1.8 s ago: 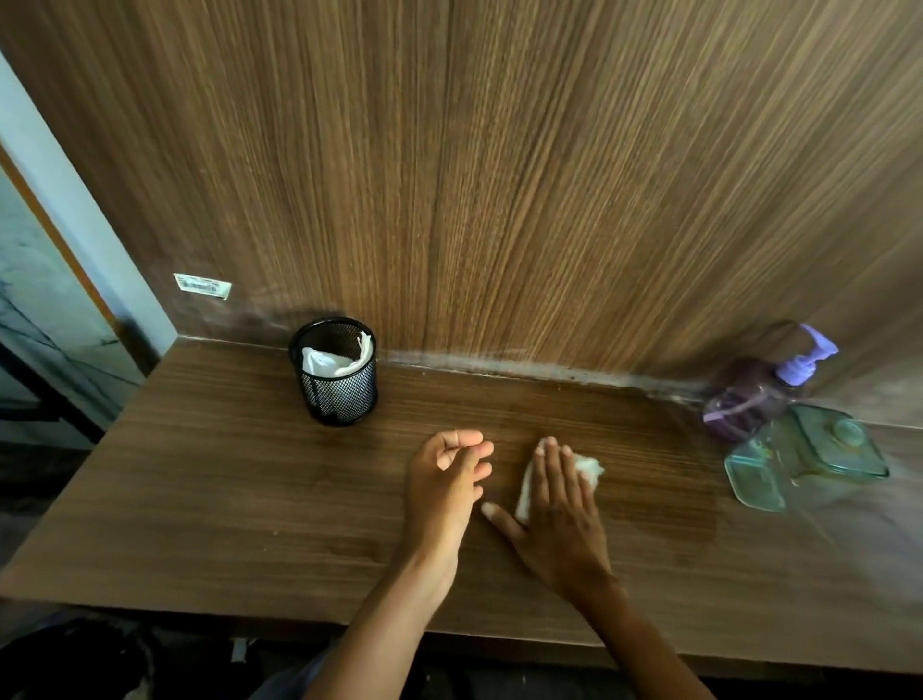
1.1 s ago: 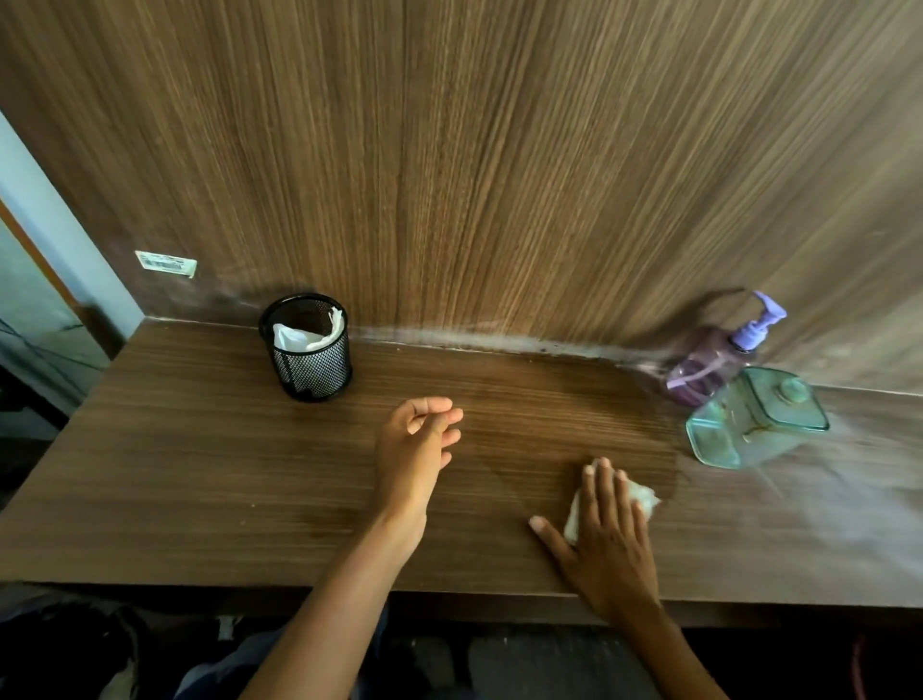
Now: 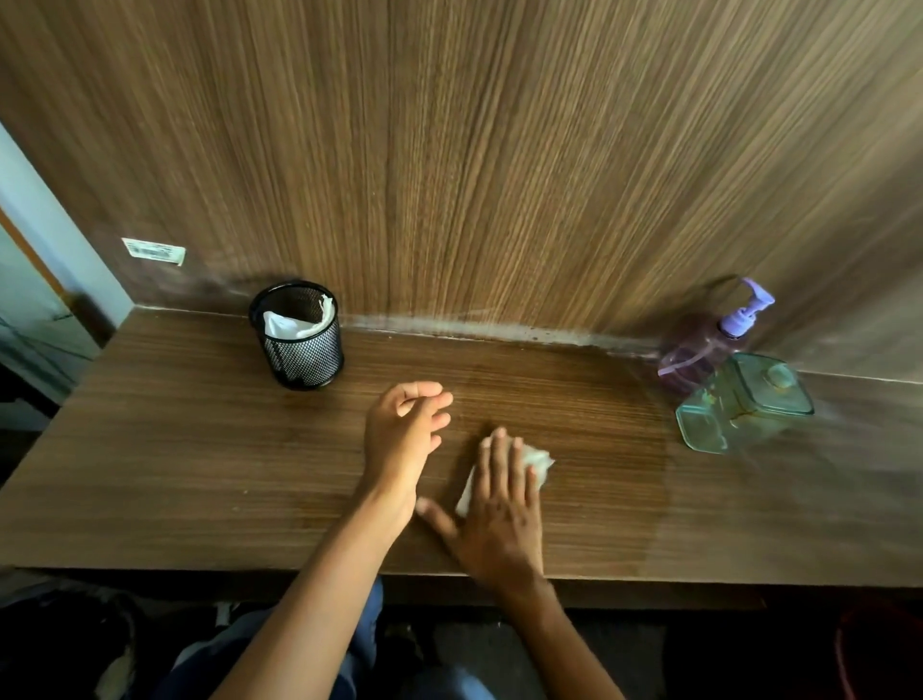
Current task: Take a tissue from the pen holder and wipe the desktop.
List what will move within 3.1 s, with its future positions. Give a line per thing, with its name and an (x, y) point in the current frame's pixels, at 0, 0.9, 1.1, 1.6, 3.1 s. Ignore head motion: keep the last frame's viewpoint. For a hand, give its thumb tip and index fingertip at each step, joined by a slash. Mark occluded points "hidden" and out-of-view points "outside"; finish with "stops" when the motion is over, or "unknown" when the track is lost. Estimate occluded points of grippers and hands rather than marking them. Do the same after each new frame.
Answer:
white tissue: (506, 473) (474, 495) (444, 424) (490, 408) (338, 355)
black mesh pen holder: (298, 335) (298, 335) (298, 335) (291, 328) (149, 303)
left hand: (439, 393)/(445, 387) (353, 362)/(247, 326) (351, 351)/(250, 316) (335, 336)/(263, 304) (206, 304)/(112, 277)
right hand: (421, 492)/(492, 442) (385, 512)/(454, 478) (363, 423)/(444, 377) (417, 414)/(482, 375) (254, 381)/(325, 328)

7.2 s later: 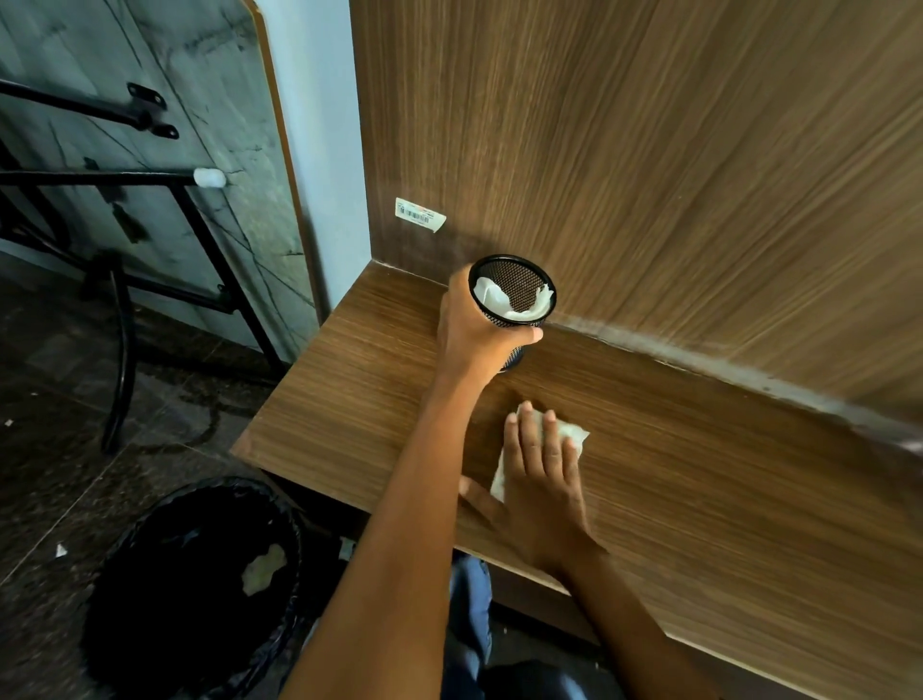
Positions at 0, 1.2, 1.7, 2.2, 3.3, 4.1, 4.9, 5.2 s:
white tissue: (541, 447) (546, 508) (572, 511) (596, 513) (864, 469) (591, 420) (611, 468) (654, 543)
black mesh pen holder: (509, 306) (531, 326) (542, 334) (581, 337) (670, 362) (609, 330) (538, 321) (540, 325)
left hand: (543, 337)/(485, 273) (558, 364)/(513, 288) (565, 375)/(522, 294) (613, 379)/(565, 295) (695, 403)/(666, 314) (631, 367)/(596, 285) (572, 347)/(519, 287) (545, 345)/(480, 280)
right hand: (455, 467)/(510, 422) (470, 540)/(510, 487) unknown

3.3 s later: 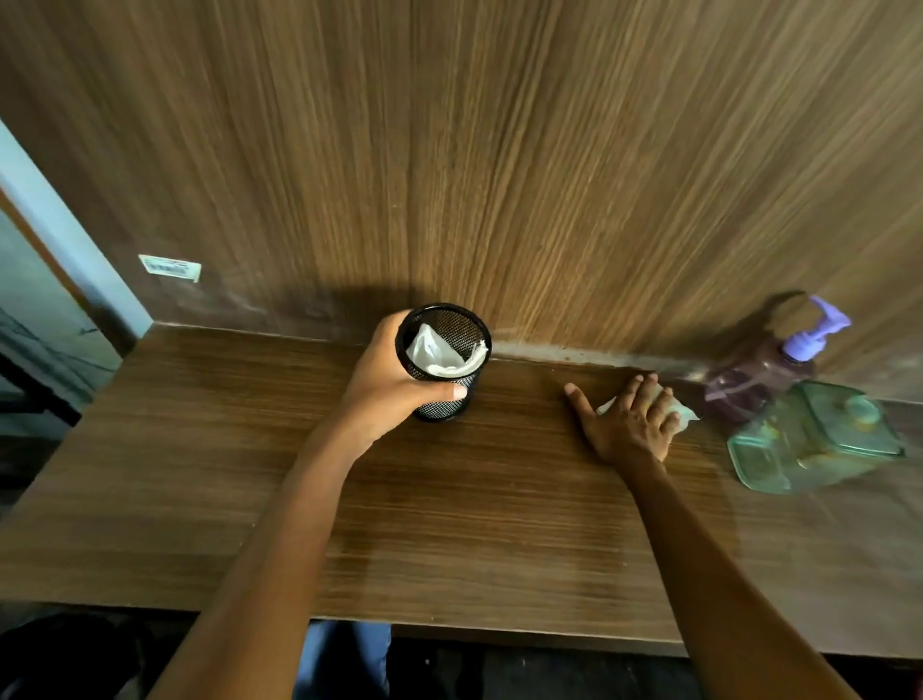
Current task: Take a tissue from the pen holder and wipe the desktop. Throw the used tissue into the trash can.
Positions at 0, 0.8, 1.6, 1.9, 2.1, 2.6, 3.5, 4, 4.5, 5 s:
white tissue: (652, 408) (391, 434) (423, 475) (469, 538) (426, 594) (459, 533) (388, 497) (211, 503) outside outside
black mesh pen holder: (443, 359) (378, 342) (322, 348) stops
left hand: (464, 394)/(428, 314) (400, 374)/(356, 301) (355, 366)/(295, 319) (316, 373)/(231, 323) (327, 411)/(306, 359) (422, 561)/(449, 520) (388, 490)/(392, 477) (195, 518)/(189, 485) outside outside
right hand: (567, 388)/(640, 377) (324, 486)/(361, 407) (367, 518)/(399, 460) (452, 559)/(440, 524) (397, 624)/(381, 578) (454, 522)/(457, 494) (392, 514)/(383, 495) (235, 512)/(225, 467) outside outside

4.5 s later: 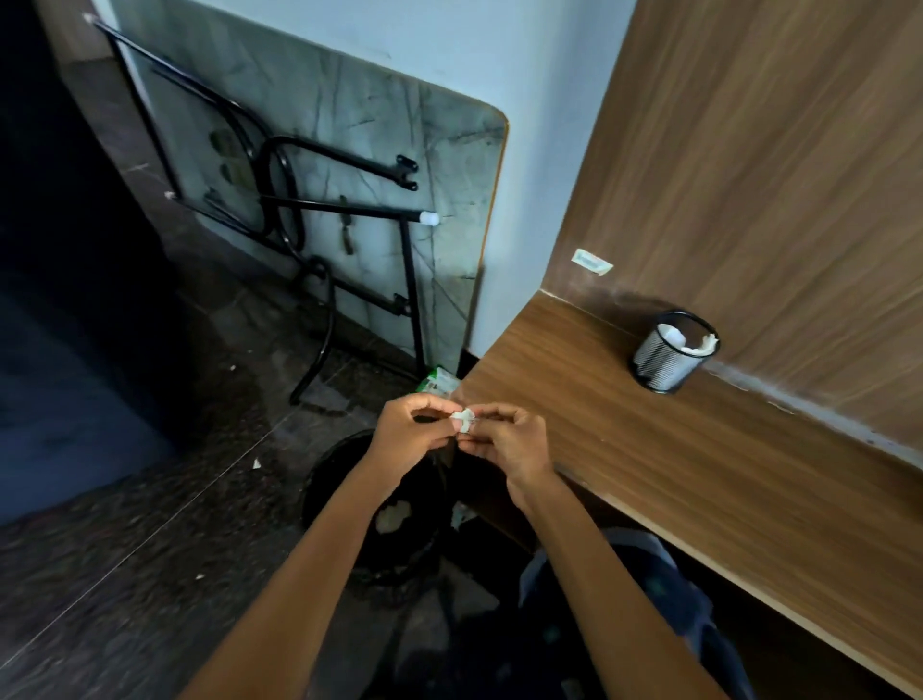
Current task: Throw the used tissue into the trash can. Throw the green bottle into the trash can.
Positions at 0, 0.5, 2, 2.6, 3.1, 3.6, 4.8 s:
white tissue: (463, 419) (378, 466) hidden hidden hidden hidden hidden
green translucent bottle: outside outside outside outside (877, 480) (606, 391) (393, 522)
left hand: (463, 423)/(462, 415) (382, 471)/(376, 460) outside outside (907, 511)/outside (647, 431)/(639, 336) (389, 534)/(380, 496)
right hand: (463, 426)/(463, 417) (388, 472)/(383, 464) outside outside (908, 514)/outside (633, 433)/(641, 339) (464, 428)/(455, 416)

